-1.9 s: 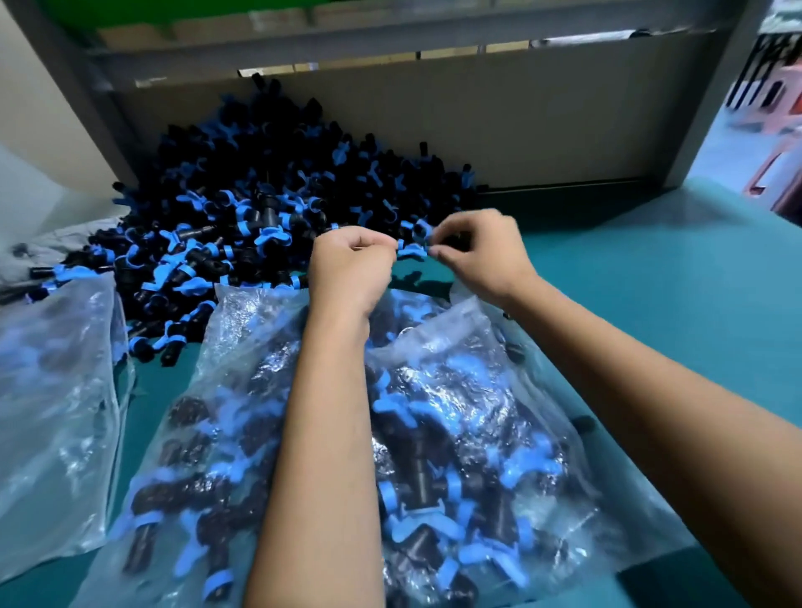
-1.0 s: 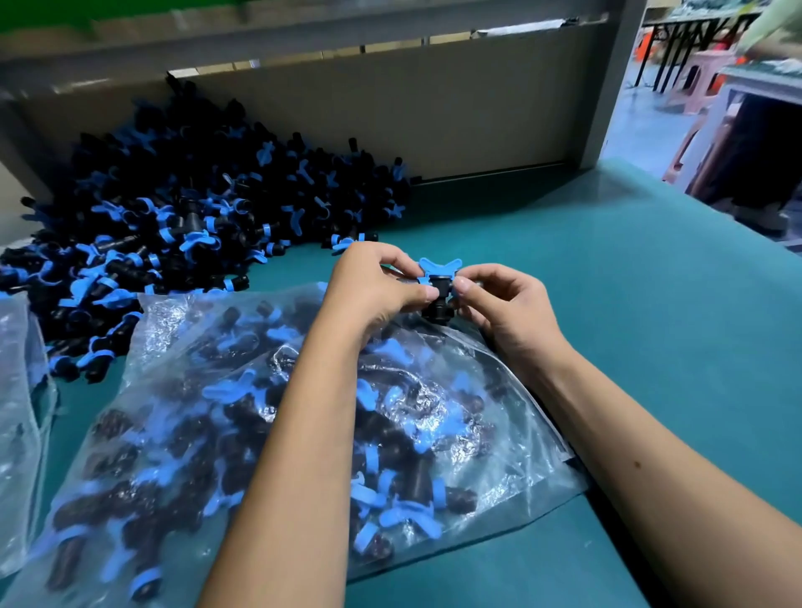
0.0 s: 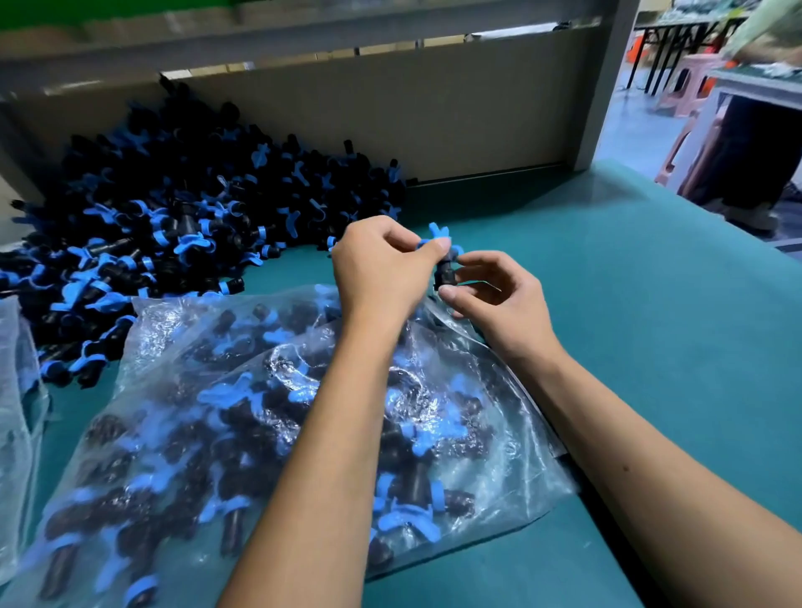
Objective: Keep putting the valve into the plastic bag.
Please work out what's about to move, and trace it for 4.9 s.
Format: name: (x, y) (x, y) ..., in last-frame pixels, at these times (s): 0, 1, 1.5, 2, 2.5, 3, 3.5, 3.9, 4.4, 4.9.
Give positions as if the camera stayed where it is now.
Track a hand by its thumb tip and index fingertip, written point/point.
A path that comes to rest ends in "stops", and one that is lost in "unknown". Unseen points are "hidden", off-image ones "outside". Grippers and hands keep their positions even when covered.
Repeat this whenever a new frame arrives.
clear plastic bag of valves: (294, 441) (301, 435) (278, 430) (267, 434) (286, 440) stops
black valve with blue handle: (332, 243) (332, 243) (332, 243) (332, 243) (332, 243) (343, 246) (402, 239) (440, 271) stops
left hand: (445, 238)/(423, 252) (418, 241)/(435, 247) (504, 229)/(526, 240) (439, 217)/(463, 216) (434, 329)/(484, 313) (300, 272)/(325, 255) (322, 259)/(341, 250) (423, 271)/(420, 260) (417, 288)/(404, 276) (426, 283)/(415, 270)
right hand: (444, 292)/(459, 270) (443, 302)/(450, 321) unknown

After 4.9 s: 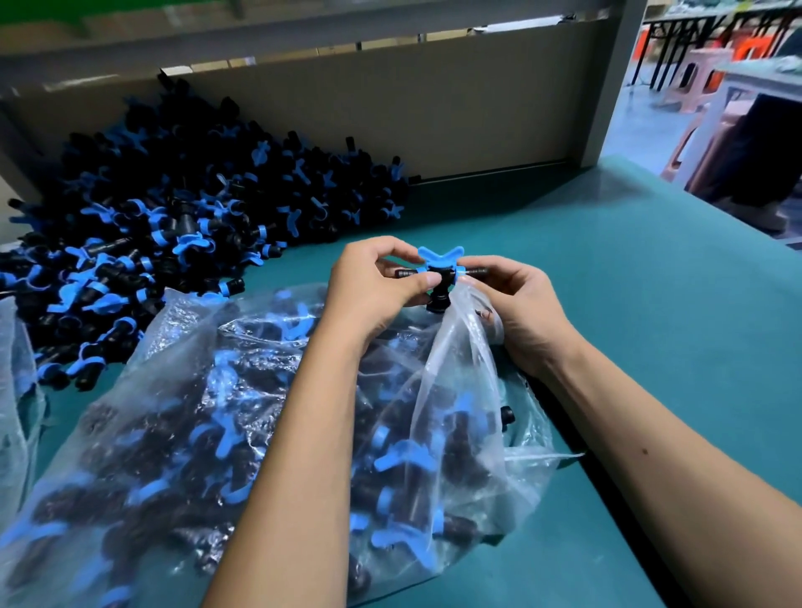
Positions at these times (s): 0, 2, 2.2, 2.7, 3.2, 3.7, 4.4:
clear plastic bag of valves: (286, 445) (290, 438) (281, 439) (264, 429) (303, 425) (303, 425) (287, 443)
black valve with blue handle: (392, 211) (392, 211) (392, 211) (392, 211) (390, 214) (390, 240) (482, 259)
left hand: (430, 285)/(418, 271) (501, 224)/(507, 221) (434, 191)/(445, 212) (355, 286)/(362, 286) (360, 282)/(365, 287) (358, 279)/(366, 287) (416, 281)/(435, 250)

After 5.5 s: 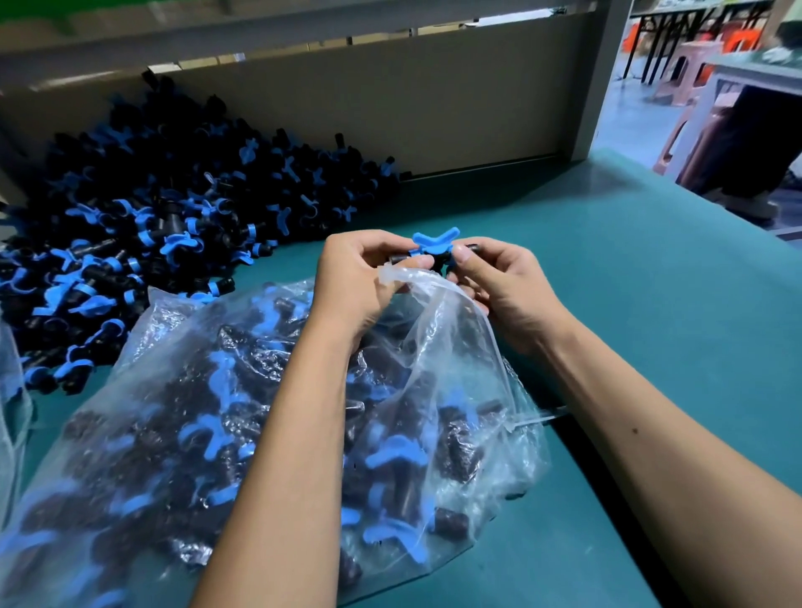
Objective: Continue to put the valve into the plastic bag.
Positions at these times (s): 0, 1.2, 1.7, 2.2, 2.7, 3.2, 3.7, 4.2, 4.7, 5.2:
clear plastic bag of valves: (276, 439) (282, 437) (281, 427) (275, 431) (309, 424) (309, 424) (309, 424) (309, 424) (287, 431) (283, 433)
black valve with blue handle: (436, 252) (507, 244) hidden hidden hidden hidden hidden hidden hidden hidden
black valve with blue handle: hidden hidden hidden hidden hidden hidden (365, 192) (393, 204) (487, 221) (452, 254)
left hand: (430, 267)/(424, 251) (420, 307)/(426, 312) (400, 213)/(407, 200) (371, 209)/(380, 194) (367, 278)/(368, 282) (380, 264)/(372, 265) (384, 263)/(374, 264) (378, 263)/(373, 267) (431, 253)/(436, 254) (440, 247)/(439, 261)
right hand: (452, 252)/(439, 255) (514, 238)/(524, 255) (423, 328)/(408, 303) (385, 307)/(388, 282) (477, 204)/(458, 202) (358, 220)/(380, 159) (351, 211)/(355, 203) (379, 227)/(370, 230) (492, 220)/(474, 219) (463, 258)/(474, 261)

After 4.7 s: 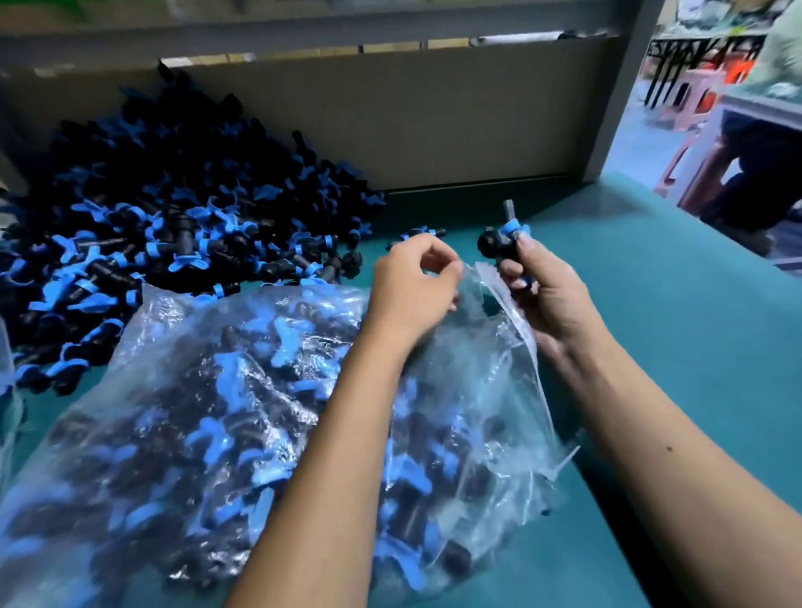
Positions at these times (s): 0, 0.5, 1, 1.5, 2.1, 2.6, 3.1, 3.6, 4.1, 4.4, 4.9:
black valve with blue handle: (508, 242) (470, 274) (467, 278) (475, 274) (444, 259) (516, 247) hidden hidden hidden hidden hidden
black valve with blue handle: (336, 266) (336, 266) (336, 266) (336, 266) (336, 266) (336, 266) (336, 266) (336, 266) (336, 266) (349, 260) (362, 258)
left hand: (448, 271)/(454, 273) (459, 266)/(456, 280) (457, 280)/(453, 277) (453, 276)/(451, 273) (438, 256)/(425, 271) (437, 324)/(505, 306) (422, 255)/(441, 264) (399, 255)/(427, 240) (345, 289)/(343, 298) (345, 270)/(330, 292) (345, 245)/(360, 256)
right hand: (513, 242)/(493, 239) (481, 278)/(492, 282) (478, 278)/(482, 271) (492, 272)/(499, 261) (465, 285)/(488, 259) (534, 257)/(522, 268) (471, 294)/(481, 307) (449, 317)/(460, 335) (450, 304)/(454, 309) (448, 298)/(456, 312) (460, 291)/(461, 299)

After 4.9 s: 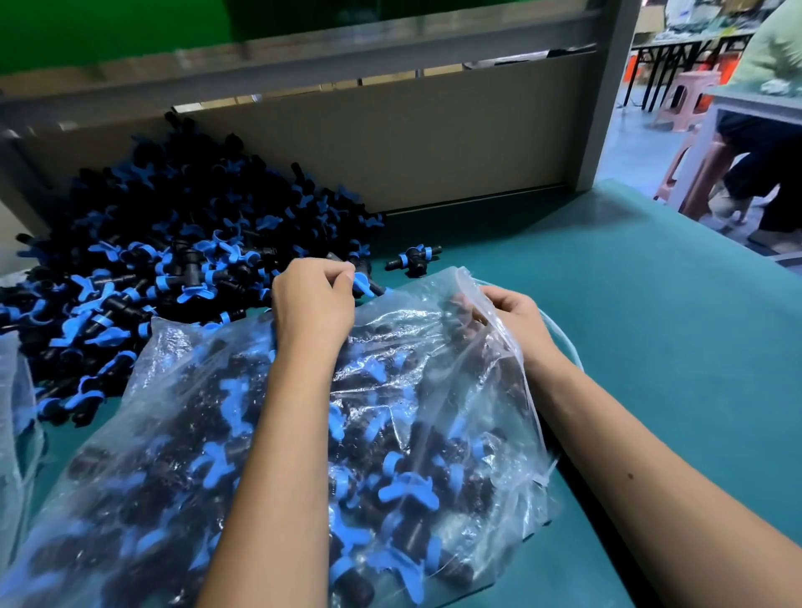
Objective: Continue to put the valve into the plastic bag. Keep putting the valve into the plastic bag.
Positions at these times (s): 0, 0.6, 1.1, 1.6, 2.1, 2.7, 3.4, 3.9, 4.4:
black valve with blue handle: (356, 280) (426, 261) (463, 256) (467, 269) (463, 276) (459, 277) (519, 259) hidden hidden
left hand: (340, 269)/(355, 278) (408, 250)/(407, 245) (422, 251)/(415, 246) (445, 270)/(433, 256) (438, 283)/(426, 275) (430, 276)/(427, 277) (418, 338)/(480, 341) (422, 269)/(444, 263) (422, 317)/(439, 322)
right hand: (453, 306)/(455, 314) (444, 283)/(452, 252) (489, 265)/(486, 267) (491, 266)/(476, 275) (499, 259)/(485, 273) (498, 257)/(495, 282) (537, 269)/(515, 275) (439, 337)/(456, 335) (499, 305)/(478, 291)

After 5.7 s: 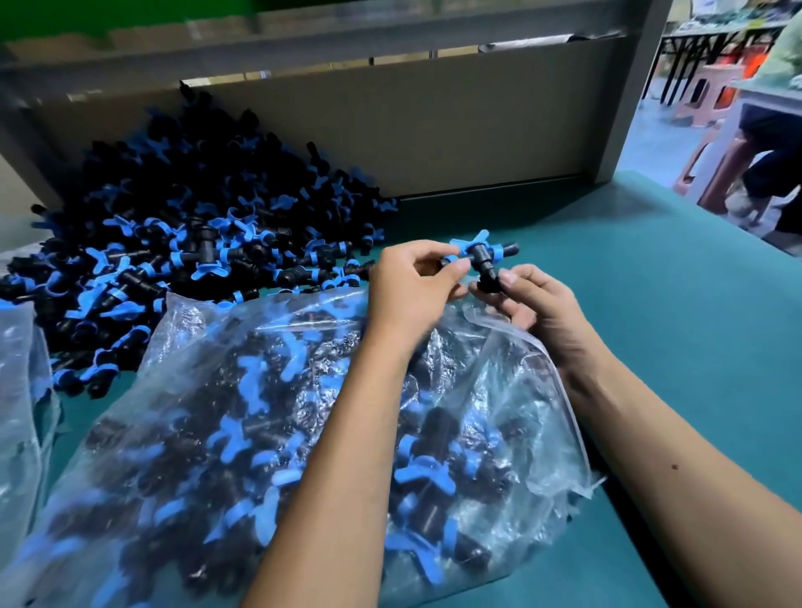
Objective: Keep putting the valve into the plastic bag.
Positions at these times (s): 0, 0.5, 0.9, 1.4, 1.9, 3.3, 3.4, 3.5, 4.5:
black valve with blue handle: (480, 257) (472, 283) (479, 271) (473, 273) (487, 272) hidden hidden hidden hidden
black valve with blue handle: (348, 275) (348, 275) (348, 275) (348, 275) (348, 275) (348, 275) (360, 268) (371, 262) (466, 212)
left hand: (460, 268)/(455, 262) (463, 291)/(451, 274) (448, 280)/(437, 264) (441, 270)/(439, 264) (478, 243)/(466, 262) (440, 262)/(468, 244) (398, 260)/(422, 247) (374, 270)/(397, 262) (435, 203)/(432, 184)
right hand: (497, 282)/(500, 281) (490, 276)/(484, 283) (513, 267)/(504, 273) (502, 273)/(498, 273) (487, 278)/(492, 274) (489, 315)/(497, 332) (469, 289)/(479, 308) (464, 304)/(480, 303) (527, 266)/(511, 268)

